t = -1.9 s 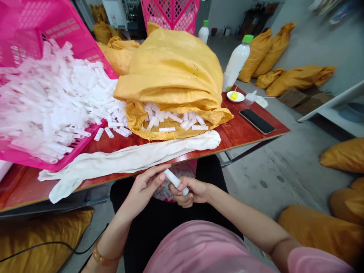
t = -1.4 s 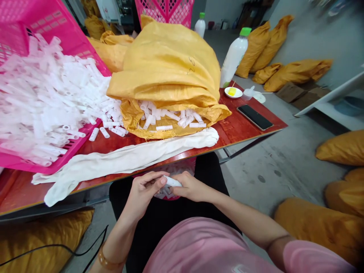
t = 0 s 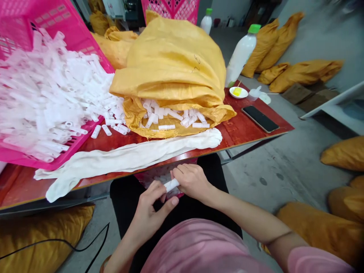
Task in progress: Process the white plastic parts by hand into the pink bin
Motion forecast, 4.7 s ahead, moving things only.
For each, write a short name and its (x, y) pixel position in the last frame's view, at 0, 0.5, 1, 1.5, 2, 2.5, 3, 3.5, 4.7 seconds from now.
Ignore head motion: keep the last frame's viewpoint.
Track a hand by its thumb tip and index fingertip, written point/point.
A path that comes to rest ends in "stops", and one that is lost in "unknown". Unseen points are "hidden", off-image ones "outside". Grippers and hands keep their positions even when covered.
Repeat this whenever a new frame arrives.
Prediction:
white plastic sleeve: (106, 130) (106, 130) (105, 135) (145, 163) (160, 177) (166, 178) (166, 175) (172, 177) hidden
white plastic insert: (167, 127) (167, 127) (162, 127) (179, 162) (173, 176) (176, 181) (170, 176) (175, 177) hidden
white plastic sleeve: (96, 132) (96, 132) (96, 132) (96, 132) (96, 132) (96, 132) (96, 132) (96, 132) (149, 162)
left hand: (174, 198)/(172, 200) (147, 177)/(150, 169) (109, 132)/(106, 138) (145, 164)/(142, 158) (164, 178)/(164, 171) (162, 179)/(164, 164) (160, 172)/(159, 183) (132, 154)/(135, 153) (145, 164)/(144, 156)
right hand: (173, 177)/(176, 181) (182, 187)/(178, 178) (167, 126)/(163, 126) (174, 167)/(174, 158) (172, 179)/(169, 175) (166, 186)/(171, 186) (174, 175)/(165, 166) (177, 185)/(169, 174) (171, 163)/(171, 163)

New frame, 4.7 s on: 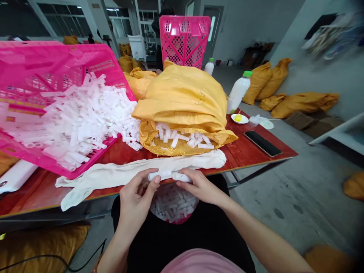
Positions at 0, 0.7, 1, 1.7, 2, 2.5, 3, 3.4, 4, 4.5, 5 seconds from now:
white plastic sleeve: (160, 176) (172, 183) (173, 183) (174, 186) (177, 193) (181, 208) (177, 196) hidden hidden hidden hidden
white plastic insert: (181, 177) (178, 183) (182, 189) (180, 187) (185, 197) (189, 219) (182, 198) hidden hidden hidden hidden
white plastic sleeve: (135, 146) (135, 146) (135, 146) (135, 146) (135, 146) (135, 146) (135, 146) (132, 153) (155, 174) (168, 187) (168, 186)
white plastic insert: (175, 142) (175, 142) (175, 142) (175, 142) (175, 142) (175, 142) (175, 142) (175, 142) (183, 177) (182, 189) (175, 188)
left hand: (157, 178)/(155, 171) (168, 182)/(170, 178) (166, 187)/(165, 184) (171, 185)/(171, 196) (175, 198)/(176, 199) (178, 206)/(177, 210) (151, 175)/(155, 171) (138, 154)/(132, 157) (154, 173)/(155, 168) (167, 188)/(169, 183) (169, 182)/(170, 175)
right hand: (178, 179)/(178, 179) (179, 183)/(174, 181) (172, 193)/(173, 191) (180, 186)/(177, 184) (178, 200)/(177, 200) (177, 205)/(185, 209) (182, 205)/(177, 200) (178, 147)/(173, 148) (186, 180)/(179, 174) (182, 194)/(178, 189) (178, 190)/(172, 184)

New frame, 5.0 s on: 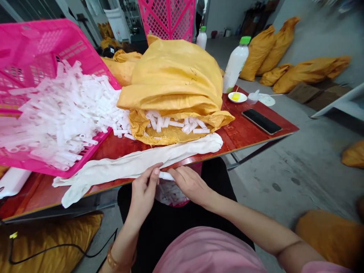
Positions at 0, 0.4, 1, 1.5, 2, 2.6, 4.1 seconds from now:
white plastic sleeve: (164, 176) (171, 177) (174, 183) (179, 195) (174, 195) (176, 196) hidden
white plastic insert: (171, 177) (181, 182) (182, 187) (188, 206) (184, 206) (185, 207) hidden
white plastic sleeve: (129, 136) (129, 136) (129, 136) (129, 136) (129, 136) (129, 136) (124, 153)
left hand: (162, 173)/(165, 165) (163, 177)/(165, 173) (169, 182)/(170, 191) (175, 193)/(178, 193) (171, 194)/(173, 197) (171, 196)/(173, 199) (129, 152)/(123, 155)
right hand: (174, 178)/(168, 173) (170, 190)/(171, 189) (173, 190)/(178, 192) (179, 195)/(188, 196) (177, 194)/(175, 199) (176, 194)/(174, 200) (176, 124)/(175, 127)

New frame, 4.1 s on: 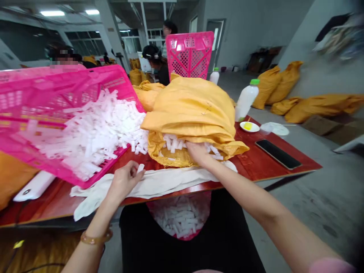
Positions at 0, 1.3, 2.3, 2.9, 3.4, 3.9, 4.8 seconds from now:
white plastic sleeve: (140, 168) (182, 200) (184, 206) (182, 216) (187, 211) hidden hidden
white plastic insert: hidden (190, 204) (189, 210) (184, 219) (192, 213) hidden hidden
left hand: (144, 168)/(138, 169) (177, 199)/(176, 211) (186, 214)/(180, 220) (185, 221)/(180, 233) (188, 233)/(196, 219) (171, 192)/(174, 189) (148, 156)/(144, 157)
right hand: (190, 145)/(188, 148) (182, 205)/(179, 200) (186, 210)/(186, 215) (182, 218)/(182, 221) (187, 217)/(187, 211) (182, 230)/(178, 227) (216, 156)/(213, 155)

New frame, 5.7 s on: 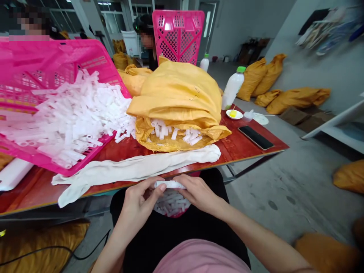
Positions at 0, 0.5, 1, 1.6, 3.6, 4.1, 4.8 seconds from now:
white plastic sleeve: (164, 184) (168, 185) (166, 183) (171, 193) hidden hidden hidden
white plastic insert: (178, 185) (178, 187) (173, 184) (182, 203) hidden hidden hidden
white plastic sleeve: hidden hidden hidden hidden (137, 165) (148, 173) (166, 186)
left hand: (165, 184)/(165, 179) (163, 186)/(166, 174) (161, 184)/(162, 194) (171, 194)/(173, 196) (141, 168)/(145, 167) unknown
right hand: (176, 188)/(171, 184) (172, 192)/(172, 192) (173, 188)/(166, 181) (169, 192)/(176, 199) unknown

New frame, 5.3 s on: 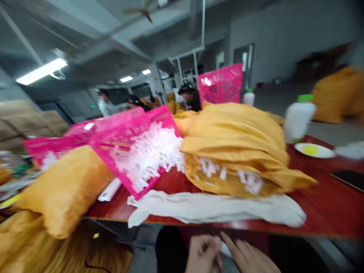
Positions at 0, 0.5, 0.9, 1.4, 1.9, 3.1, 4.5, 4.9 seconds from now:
white plastic sleeve: (224, 247) (223, 238) hidden hidden hidden hidden hidden hidden
white plastic insert: (228, 252) (229, 244) hidden hidden hidden hidden hidden hidden
white plastic sleeve: hidden hidden hidden hidden (168, 181) (210, 231) (227, 251) (229, 262)
white plastic insert: hidden hidden hidden hidden (251, 212) (225, 240) outside outside
left hand: (217, 232)/(220, 257) (215, 234)/(214, 226) (177, 161)/(175, 163) (172, 175)/(169, 172) (170, 180)/(168, 179) (213, 233)/(212, 222) (228, 254)/(224, 263) (231, 265)/outside
right hand: (238, 254)/(217, 235) (233, 251)/(219, 239) (247, 214)/(245, 217) unknown

